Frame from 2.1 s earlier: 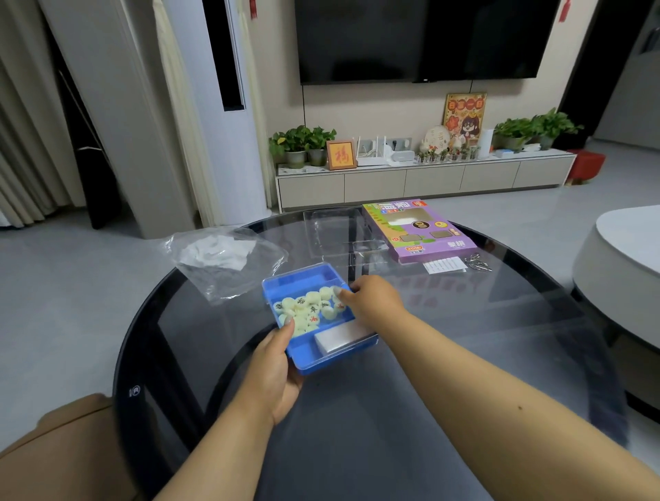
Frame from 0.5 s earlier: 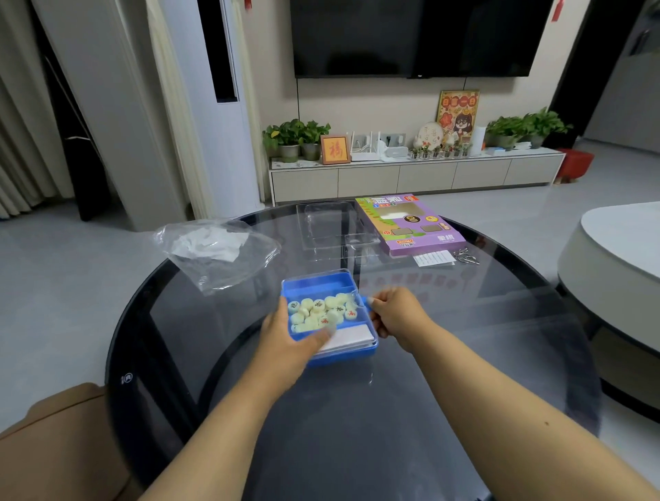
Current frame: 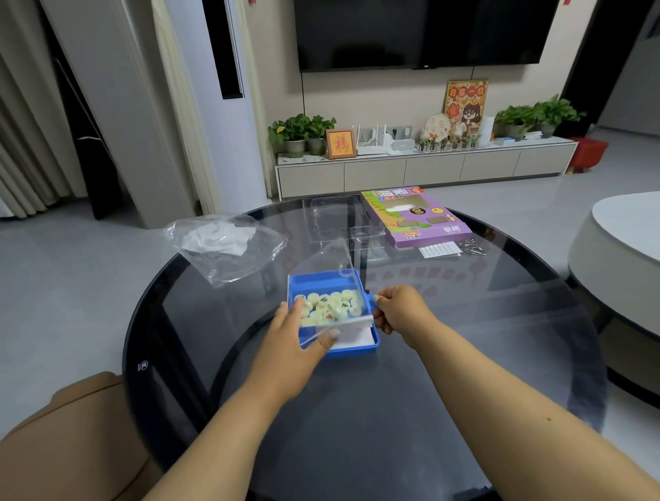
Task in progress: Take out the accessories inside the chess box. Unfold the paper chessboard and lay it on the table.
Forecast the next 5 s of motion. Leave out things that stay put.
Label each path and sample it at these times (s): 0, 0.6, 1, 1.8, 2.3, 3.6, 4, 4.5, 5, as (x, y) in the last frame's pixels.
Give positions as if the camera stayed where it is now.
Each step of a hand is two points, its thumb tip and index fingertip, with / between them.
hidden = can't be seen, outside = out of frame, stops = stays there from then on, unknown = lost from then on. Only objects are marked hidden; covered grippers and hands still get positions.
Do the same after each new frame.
blue plastic case with clear hinged lid: (331, 311) (326, 310) (296, 298) (231, 283) (226, 289) stops
white paper chessboard with red grid: (352, 337) (334, 317) (344, 289) (325, 317) (329, 333) (392, 381) (388, 398) (369, 368) (379, 396)
left hand: (338, 329)/(302, 292) (280, 321)/(294, 312) (254, 313)/(261, 307) (168, 302)/(159, 299) (148, 328)/(144, 331) (333, 298)/(295, 302) (348, 329)/(330, 323) (308, 336)/(305, 337) (341, 313)/(328, 339)
right hand: (377, 297)/(373, 309) (348, 319)/(359, 324) (368, 280)/(360, 283) (357, 299)/(343, 301) (358, 302)/(352, 316) (359, 339)/(400, 347) (347, 352)/(396, 361) (385, 334)/(419, 355) (329, 291)/(348, 321)

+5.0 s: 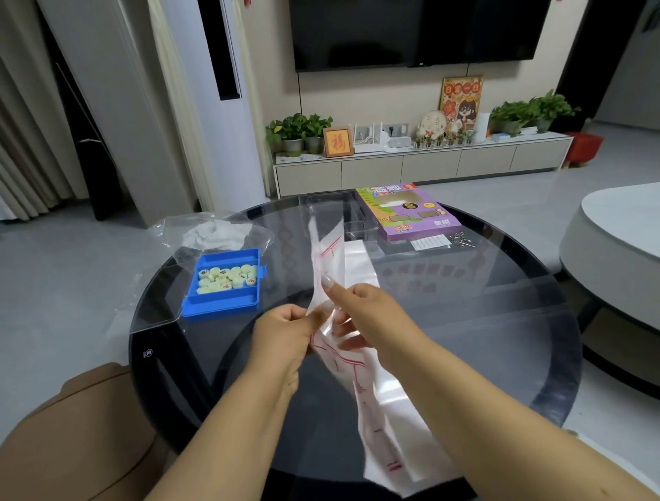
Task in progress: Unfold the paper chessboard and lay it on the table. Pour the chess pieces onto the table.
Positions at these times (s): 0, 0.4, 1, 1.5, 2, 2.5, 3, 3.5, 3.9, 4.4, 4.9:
blue plastic case with clear hinged lid: (225, 282) (225, 282) (225, 282) (225, 282) (225, 282) (225, 282) (225, 282) (225, 282) (225, 282) (202, 287) (184, 304)
white paper chessboard with red grid: (361, 367) (364, 358) (349, 333) (361, 332) (369, 337) (358, 335) (351, 317) (336, 301) stops
left hand: (332, 299)/(319, 322) (351, 308)/(330, 328) (269, 299)/(268, 316) (325, 330)/(321, 296) (312, 349)/(309, 305) (296, 340)/(279, 289) (177, 319)/(185, 326) (168, 309)/(171, 315) (169, 301)/(181, 320) (146, 297)/(160, 298) (136, 310)/(153, 306)
right hand: (319, 278)/(337, 306) (342, 293)/(358, 305) (419, 278)/(436, 290) (362, 298)/(370, 272) (358, 315)/(380, 282) (346, 304)/(374, 268) (291, 304)/(307, 273) (250, 293)/(265, 262) (238, 302)/(240, 298) (202, 286)/(214, 265) (159, 275)/(183, 253)

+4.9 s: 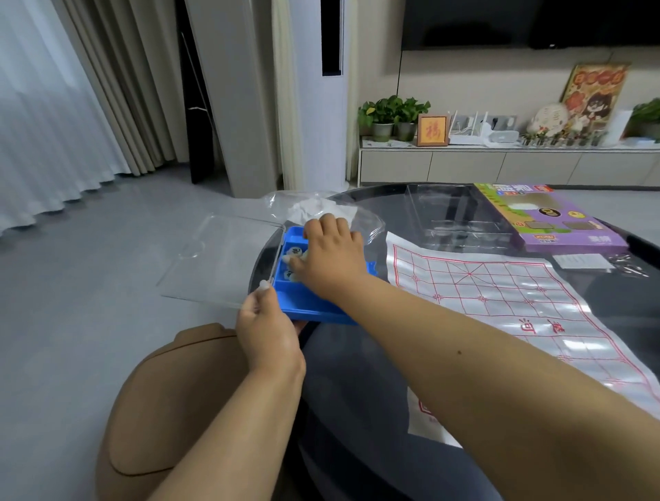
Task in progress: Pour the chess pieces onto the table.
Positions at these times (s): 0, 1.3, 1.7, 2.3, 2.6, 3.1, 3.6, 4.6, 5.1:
blue plastic case with clear hinged lid: (304, 284) (297, 290) (301, 290) (298, 279) (274, 271) (278, 273) stops
handful of round cream chess pieces: hidden hidden (295, 250) (320, 233) (349, 258) (336, 286) (338, 281) (351, 295) (351, 295)
left hand: (267, 283)/(285, 282) (249, 292)/(270, 295) (251, 288)/(269, 293) (243, 287)/(260, 293) (225, 296)/(240, 297) (225, 296)/(239, 298) (227, 294)/(242, 296) (229, 292)/(243, 297) (235, 292)/(254, 302)
right hand: (288, 249)/(309, 230) (276, 277)/(286, 274) (292, 255)/(299, 254) (311, 240)/(318, 240) (343, 266)/(350, 263) (327, 289)/(336, 287) (323, 285)/(325, 281) (337, 243)/(324, 236) (256, 273)/(281, 255)

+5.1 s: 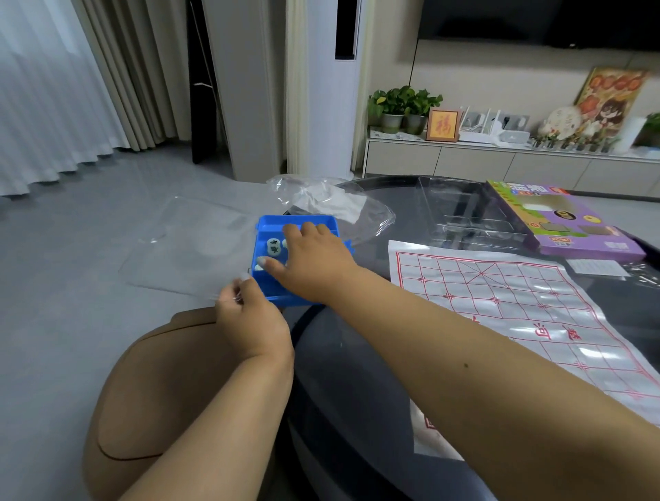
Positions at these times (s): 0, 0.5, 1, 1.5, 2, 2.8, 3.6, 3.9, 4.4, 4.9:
blue plastic case with clear hinged lid: (289, 258) (291, 269) (292, 271) (295, 271) (293, 274) (289, 266) (291, 265) (289, 263) (281, 264) (275, 267)
handful of round cream chess pieces: hidden hidden hidden hidden (274, 249) (356, 215) (346, 245) (344, 259) stops
left hand: (240, 275)/(259, 287) (239, 282)/(257, 287) (237, 281)/(250, 283) (240, 281)/(251, 287) (245, 274)/(253, 279) (233, 276)/(243, 276) (235, 279)/(247, 284) (231, 279)/(246, 282) (223, 281)/(243, 287) (217, 285)/(237, 291)
right hand: (263, 257)/(290, 240) (248, 257)/(264, 264) (252, 254)/(268, 265) (252, 258)/(281, 266) (270, 253)/(286, 252) (335, 210)/(354, 220) (343, 248)/(344, 251) (344, 243)/(342, 252) (346, 225)/(340, 251) (369, 216)/(348, 240)

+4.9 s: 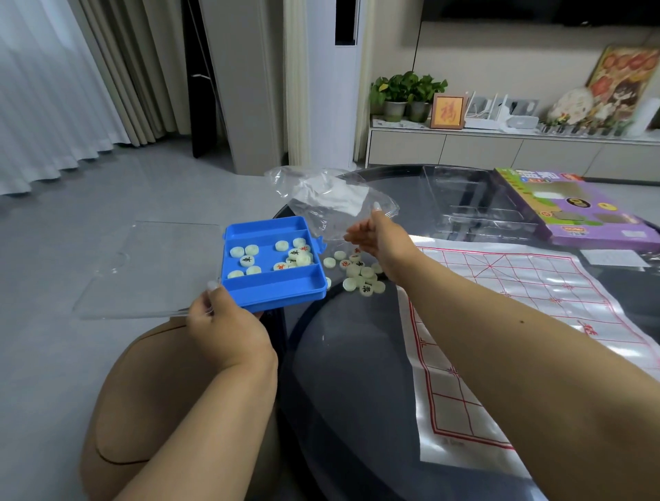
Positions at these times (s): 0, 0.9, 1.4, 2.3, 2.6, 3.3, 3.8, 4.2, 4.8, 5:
blue plastic case with clear hinged lid: (272, 263) (258, 255) (273, 263) (274, 267) (277, 268) (277, 265) (274, 267) (268, 261) stops
handful of round cream chess pieces: hidden hidden hidden hidden hidden hidden (257, 248) (341, 226) (348, 259) (350, 270)
left hand: (212, 283)/(233, 290) (212, 287)/(230, 291) (223, 280)/(238, 282) (221, 282)/(237, 282) (222, 285)/(238, 285) (220, 279)/(237, 284) (221, 277)/(240, 281) (211, 287)/(223, 286) (205, 290)/(215, 288) (206, 289)/(219, 291)
right hand: (371, 208)/(349, 234) (265, 253)/(273, 261) (246, 256)/(263, 242) (239, 260)/(251, 267) (250, 261)/(252, 263) (239, 255)/(258, 270) (237, 245)/(273, 256) (323, 206)/(346, 240) (314, 282)/(328, 287) (315, 282)/(328, 283)

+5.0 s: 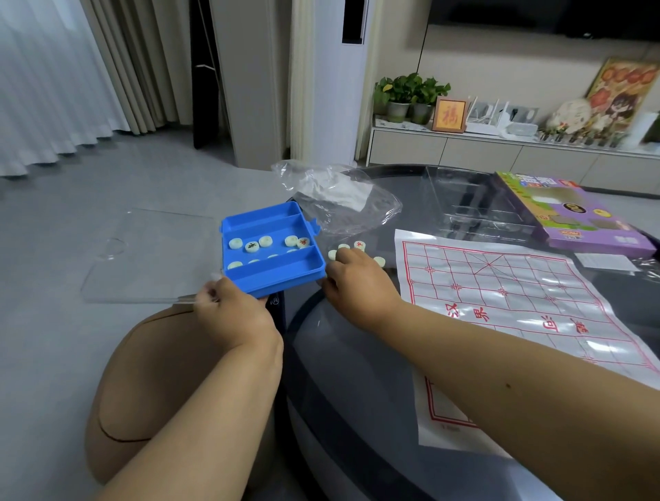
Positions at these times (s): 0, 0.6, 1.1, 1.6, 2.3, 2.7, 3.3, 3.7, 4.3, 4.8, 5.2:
blue plastic case with clear hinged lid: (271, 249) (277, 249) (277, 249) (275, 249) (278, 249) (288, 249) (279, 255) stops
handful of round cream chess pieces: (357, 260) (361, 289) (361, 289) hidden hidden hidden hidden hidden hidden hidden hidden
left hand: (215, 274)/(227, 276) (222, 272)/(233, 274) (220, 272)/(230, 274) (227, 267)/(237, 272) (228, 263)/(244, 269) (231, 268)/(246, 281) (229, 272)/(246, 286) (226, 271)/(240, 276) (226, 270)/(245, 277) (229, 270)/(246, 280) (226, 266)/(245, 274)
right hand: (320, 273)/(332, 275) (377, 219)/(362, 223) (349, 271)/(345, 270) (310, 246)/(310, 237) (303, 235)/(289, 228) (249, 241)/(256, 233) (240, 244)/(253, 257) (251, 247)/(262, 261) (242, 243)/(259, 257) (234, 242)/(258, 261) (241, 236)/(274, 248)

